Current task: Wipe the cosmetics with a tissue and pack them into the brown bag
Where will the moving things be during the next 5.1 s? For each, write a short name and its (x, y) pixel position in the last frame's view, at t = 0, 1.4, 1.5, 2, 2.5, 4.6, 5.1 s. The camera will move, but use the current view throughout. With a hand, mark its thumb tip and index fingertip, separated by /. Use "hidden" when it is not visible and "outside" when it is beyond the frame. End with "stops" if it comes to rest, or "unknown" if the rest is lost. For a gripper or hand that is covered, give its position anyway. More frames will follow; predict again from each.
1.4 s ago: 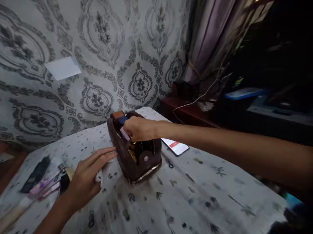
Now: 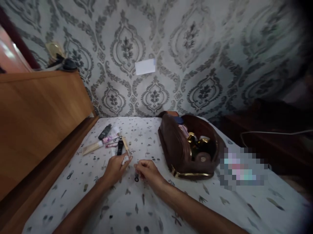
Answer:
white tissue: (126, 160) hidden hidden (136, 167) (132, 175) (116, 174) (128, 184)
white tube with silver cap: (116, 131) (118, 130) (118, 129) (140, 161) (134, 171) (120, 161) (124, 156)
left hand: (130, 157)/(127, 165) (117, 135)/(122, 134) (117, 132)/(119, 131) (140, 166)/(141, 162) (139, 167)/(137, 167) (111, 149)/(121, 152) (138, 166)/(131, 164)
right hand: (134, 166)/(140, 171) (129, 176)/(129, 178) (129, 176)/(130, 177) (142, 159)/(141, 165) (137, 160)/(136, 165) (125, 178)/(132, 175) (129, 172)/(130, 173)

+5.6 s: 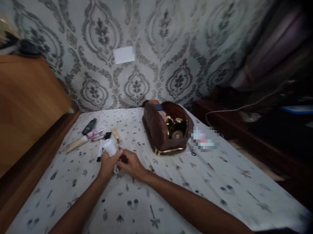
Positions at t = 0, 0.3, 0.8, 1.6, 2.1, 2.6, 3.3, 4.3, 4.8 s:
white tissue: (116, 167) (111, 165) (102, 159) (107, 164) (110, 168) hidden hidden (159, 104) (155, 107)
white tube with silver cap: (112, 148) (108, 148) (109, 150) (118, 151) (118, 154) (147, 139) (187, 88) (171, 90) (185, 83)
left hand: (122, 149)/(118, 150) (115, 146)/(114, 147) (100, 139)/(104, 139) (113, 148)/(119, 148) (114, 144)/(116, 151) unknown
right hand: (116, 161)/(114, 154) (114, 161)/(118, 160) (116, 157)/(118, 154) (117, 153)/(123, 153) (120, 158)/(123, 154) (161, 147)/(156, 136) (193, 84)/(190, 87) (183, 80)/(181, 89) (192, 80)/(188, 81)

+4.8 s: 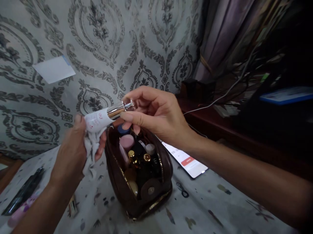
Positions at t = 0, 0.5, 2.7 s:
white tissue: (90, 157) (95, 154) (90, 167)
white tube with silver cap: (105, 117) (116, 127) (109, 135)
right hand: (117, 108)/(120, 106) (117, 122)/(122, 120) unknown

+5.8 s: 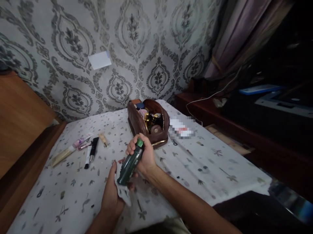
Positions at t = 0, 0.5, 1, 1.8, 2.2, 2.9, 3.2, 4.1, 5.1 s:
white tissue: hidden (102, 167) (82, 157) (83, 154) (86, 154) (115, 148) (145, 122) (131, 115) (131, 115)
dark green bottle: (130, 163) (119, 156) (98, 162) (96, 156) (99, 153) (109, 137) (141, 104) (145, 90) (137, 105)
right hand: (139, 133)/(137, 143) (130, 136)/(124, 142) (106, 177)/(109, 173) (106, 167)/(105, 172) (109, 160)/(113, 160) (125, 142)/(122, 149) (167, 93)/(159, 99) (146, 82)/(148, 82) (137, 106)/(135, 103)

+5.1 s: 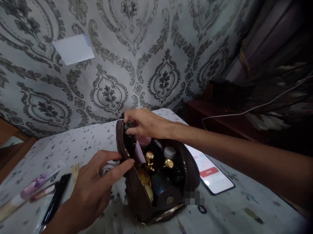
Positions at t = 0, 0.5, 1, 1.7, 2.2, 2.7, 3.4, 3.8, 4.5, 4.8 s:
white tissue: (107, 169) hidden hidden (86, 225) (86, 226) (87, 227) (43, 202) (21, 190) (42, 209) (39, 211)
black tube with silver cap: (57, 198) (57, 198) (57, 198) (57, 198) (57, 198) (57, 198) (57, 198) (57, 198) (57, 198) (50, 192)
left hand: (105, 171)/(133, 160) (109, 173)/(135, 160) (105, 180)/(130, 169) (81, 218)/(95, 218) unknown
right hand: (127, 132)/(125, 125) (131, 135)/(131, 129) (141, 135)/(129, 132) (184, 142)/(165, 136) unknown

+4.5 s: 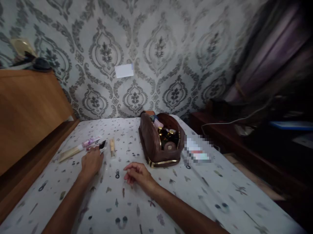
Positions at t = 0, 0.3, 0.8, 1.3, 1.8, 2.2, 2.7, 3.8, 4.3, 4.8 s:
white tissue: (100, 150) (102, 149) (129, 173) (113, 172) (105, 164) (105, 163) (119, 175) (130, 169) (127, 169) (130, 168)
black tube with silver cap: (102, 145) (104, 143) (133, 163) (131, 165) (125, 167) (123, 169) (124, 163) (130, 156) (127, 159) (129, 157)
left hand: (101, 152)/(99, 149) (105, 150)/(101, 152) (125, 172)/(128, 164) (121, 159)/(122, 164) (104, 149)/(112, 154) (100, 150)/(110, 152) (124, 165)/(127, 167) (128, 178)/(125, 157) (122, 167)/(128, 162) (129, 176)/(129, 156)
right hand: (125, 170)/(124, 171) (127, 167)/(126, 169) (137, 156)/(135, 163) (140, 163)/(136, 159) (128, 171)/(125, 165) (127, 174)/(123, 164) (124, 179)/(122, 166) (132, 169)/(129, 158) (128, 171)/(124, 164) (131, 166)/(129, 165)

